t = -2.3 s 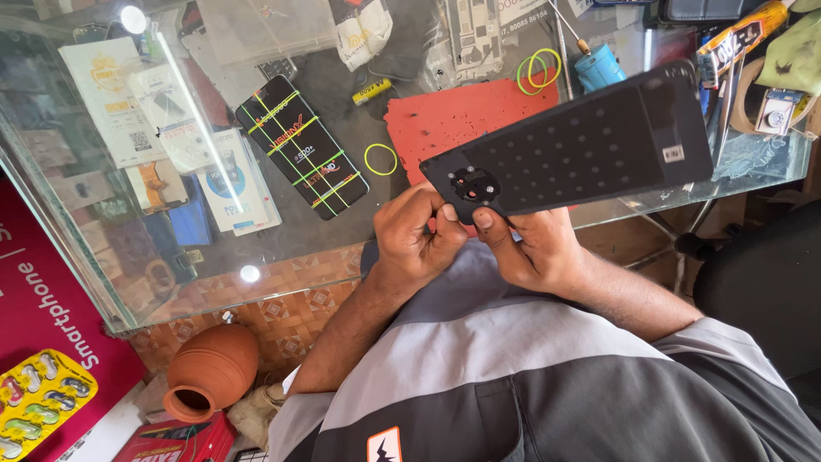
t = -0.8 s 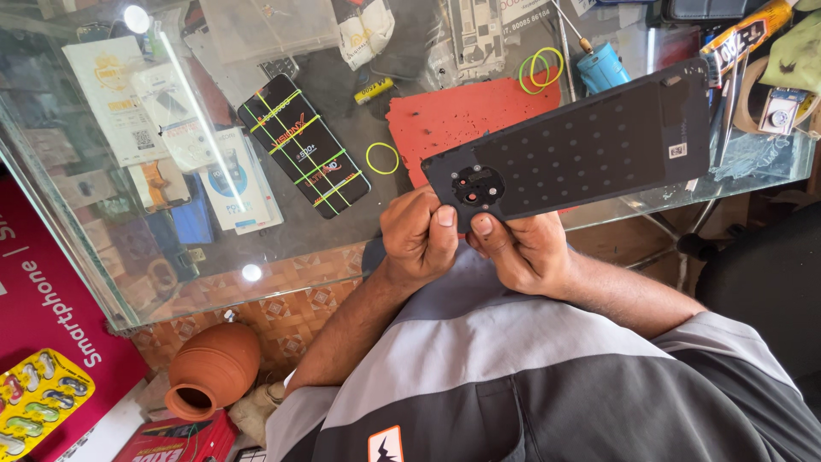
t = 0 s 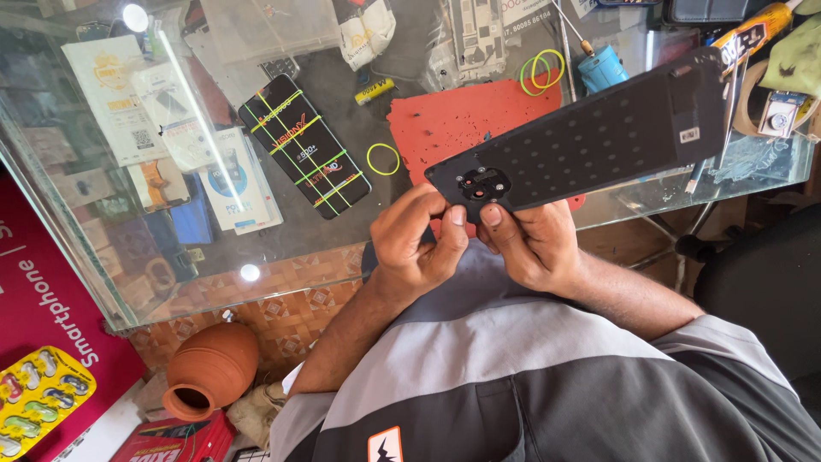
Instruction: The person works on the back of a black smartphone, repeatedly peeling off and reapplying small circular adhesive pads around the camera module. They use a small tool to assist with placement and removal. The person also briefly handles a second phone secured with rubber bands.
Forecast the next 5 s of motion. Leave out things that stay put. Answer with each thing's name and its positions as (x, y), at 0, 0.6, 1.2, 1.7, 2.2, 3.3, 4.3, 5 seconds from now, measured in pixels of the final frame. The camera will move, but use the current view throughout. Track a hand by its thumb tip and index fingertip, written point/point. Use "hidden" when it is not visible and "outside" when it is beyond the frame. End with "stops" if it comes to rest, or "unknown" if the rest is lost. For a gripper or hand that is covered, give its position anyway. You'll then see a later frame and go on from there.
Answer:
black phone back cover: (577, 141) (571, 158) (576, 150) (551, 171) (548, 159) (550, 151) (565, 168) (568, 169)
left hand: (461, 204)/(453, 212) (436, 203)/(437, 219) (447, 190)/(442, 201) (421, 184)/(426, 213) (423, 186)/(419, 214) (418, 172)/(419, 154) (435, 190)/(432, 200) (444, 192)/(436, 195)
right hand: (489, 205)/(475, 215) (476, 226)/(471, 240) (483, 207)/(471, 222) (464, 229)/(456, 242) (470, 224)/(462, 240) (479, 219)/(459, 227) (473, 218)/(449, 198) (479, 217)/(462, 199)

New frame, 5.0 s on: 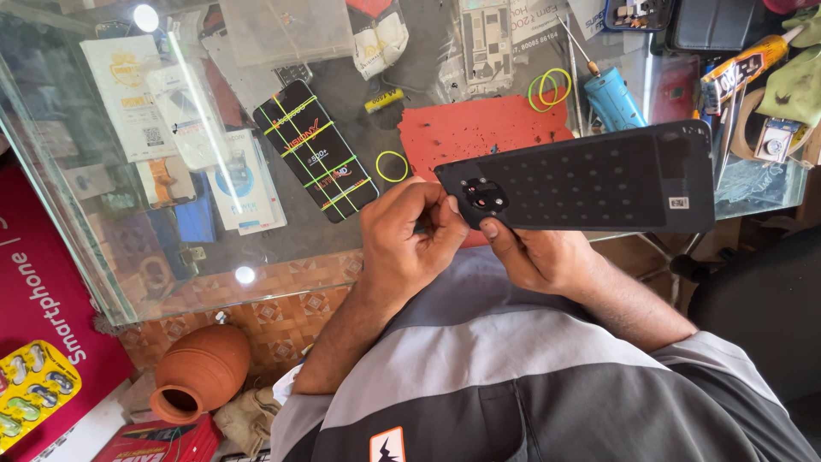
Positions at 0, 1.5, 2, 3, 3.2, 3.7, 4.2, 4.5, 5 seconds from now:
black phone back cover: (577, 181) (534, 108) (489, 182) (498, 184) (497, 184) (493, 191) (495, 195) (493, 208) (509, 209)
left hand: (455, 198)/(446, 201) (490, 168)/(476, 128) (465, 176)/(448, 134) (479, 200)/(495, 175) (474, 202)/(491, 175) (477, 193)/(485, 179) (482, 199)/(490, 180) (483, 191)/(481, 172) (497, 207)/(495, 186)
right hand: (487, 225)/(472, 206) (545, 147)/(551, 117) (517, 162)/(520, 148) (514, 169)/(509, 164) (515, 170)/(507, 164) (513, 186)/(508, 170) (512, 177)/(510, 172) (495, 180)/(495, 168) (516, 176)/(510, 184)

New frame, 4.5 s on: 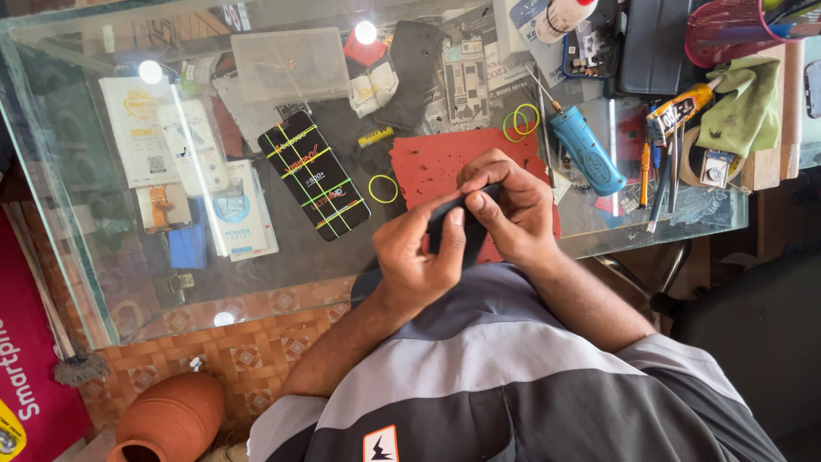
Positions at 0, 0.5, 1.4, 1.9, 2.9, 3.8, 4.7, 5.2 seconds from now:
black phone back cover: (467, 225) (480, 221) (478, 223) (485, 227) (481, 229) (488, 241) (482, 214) (479, 212)
left hand: (457, 210)/(455, 193) (470, 221)/(466, 199) (471, 223)/(467, 202) (479, 234)/(474, 213) (479, 219)/(478, 202) (487, 224)/(490, 209) (461, 222)/(477, 198) (455, 219)/(473, 199)
right hand: (467, 198)/(467, 190) (483, 191)/(480, 202) (492, 189)/(485, 199) (506, 181)/(490, 212) (489, 201)/(501, 193) (504, 206)/(512, 206) (489, 208)/(497, 196) (491, 208)/(491, 201)

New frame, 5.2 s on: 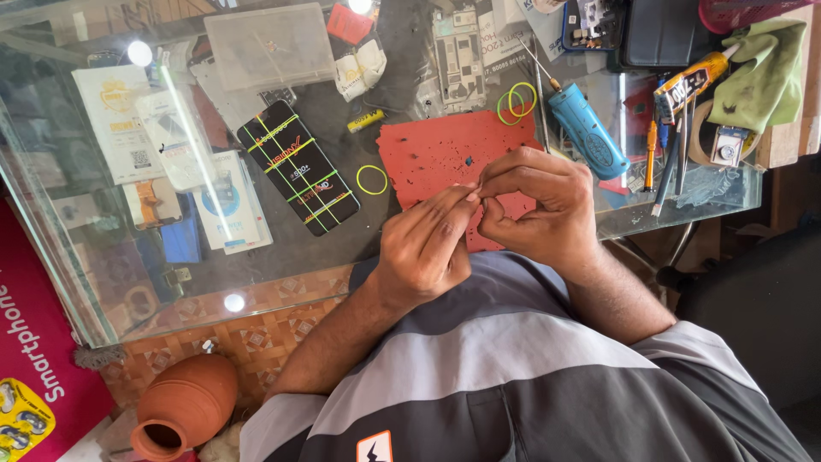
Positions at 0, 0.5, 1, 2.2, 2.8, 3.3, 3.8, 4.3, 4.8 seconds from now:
black phone back cover: (476, 205) (479, 203) (469, 202) (476, 203) (461, 223) (463, 221) (451, 218) stops
left hand: (452, 213)/(468, 193) (455, 207)/(468, 193) (459, 196)/(464, 186) (459, 198)/(468, 186) (451, 193)/(448, 176) (460, 197)/(459, 186) (464, 197)/(463, 187) (471, 201)/(469, 192) (464, 196)/(464, 186)
right hand: (490, 199)/(489, 193) (497, 194)/(483, 190) (481, 190)/(484, 178) (493, 187)/(487, 180) (476, 190)/(483, 163) (481, 180)/(483, 178) (482, 192)/(482, 180) (491, 184)/(495, 185) (483, 182)/(497, 183)

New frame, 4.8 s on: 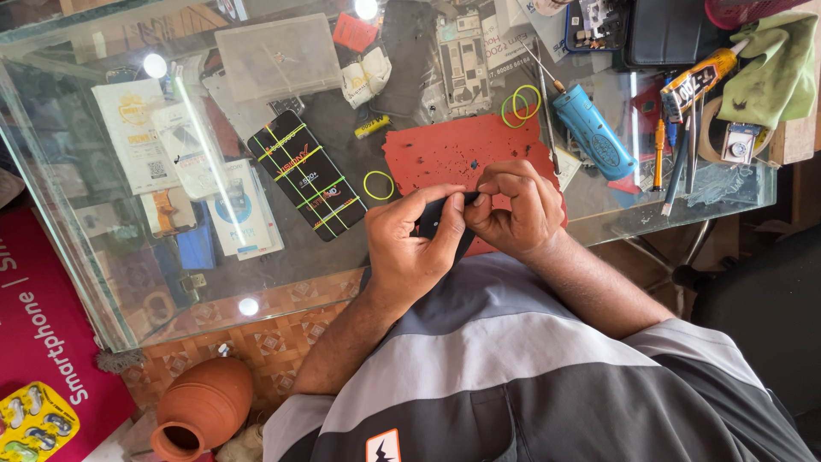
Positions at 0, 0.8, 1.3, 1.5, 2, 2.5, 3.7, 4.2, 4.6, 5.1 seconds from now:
black phone back cover: (449, 221) (443, 236) (440, 228) (448, 230) (464, 224) (467, 229) (488, 238) (493, 224) (512, 138) (542, 168)
left hand: (459, 197)/(459, 186) (417, 182)/(428, 163) (402, 175)/(409, 159) (420, 184)/(426, 166) (463, 201)/(460, 183) (466, 210)/(467, 197) (440, 229)/(429, 219) (438, 217)/(440, 218) (409, 190)/(421, 186) (447, 217)/(449, 207)
right hand: (478, 182)/(493, 183) (519, 175)/(524, 155) (477, 208)/(476, 197) (470, 191)/(472, 187) (478, 194)/(481, 192) (480, 205)/(485, 200) (477, 221)/(476, 209) (488, 205)/(494, 182) (491, 217)/(494, 187) (467, 230)/(455, 223)

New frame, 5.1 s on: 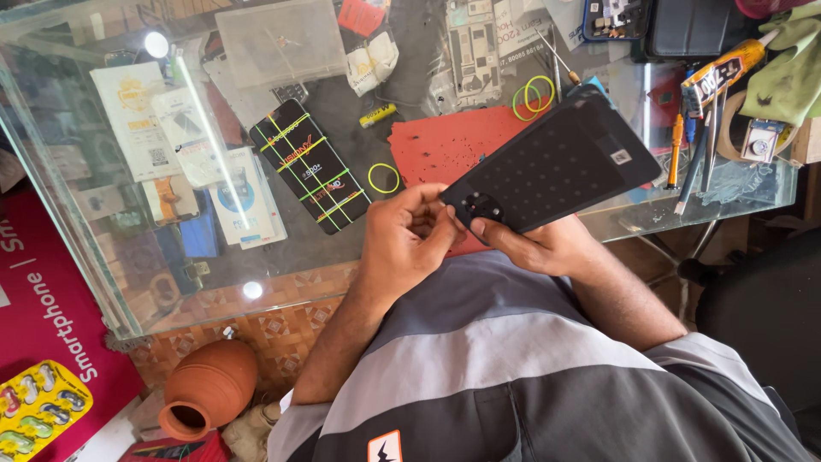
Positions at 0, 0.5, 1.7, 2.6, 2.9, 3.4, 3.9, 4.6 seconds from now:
black phone back cover: (558, 162) (534, 156) (556, 189) (577, 171) (564, 218) (576, 180) (586, 174) (581, 193)
left hand: (455, 210)/(458, 200) (450, 232)/(452, 235) (453, 228)/(447, 226) (454, 219)/(458, 224) (452, 210)/(451, 215) (454, 218)/(451, 214) (447, 216)/(454, 221) (449, 212)/(457, 219)
right hand: (476, 225)/(464, 217) (487, 237)/(481, 238) (484, 250)/(479, 240) (491, 238)/(480, 230) (480, 245)/(468, 222) (491, 241)/(488, 241) (491, 238)/(495, 249) (489, 246)/(484, 246)

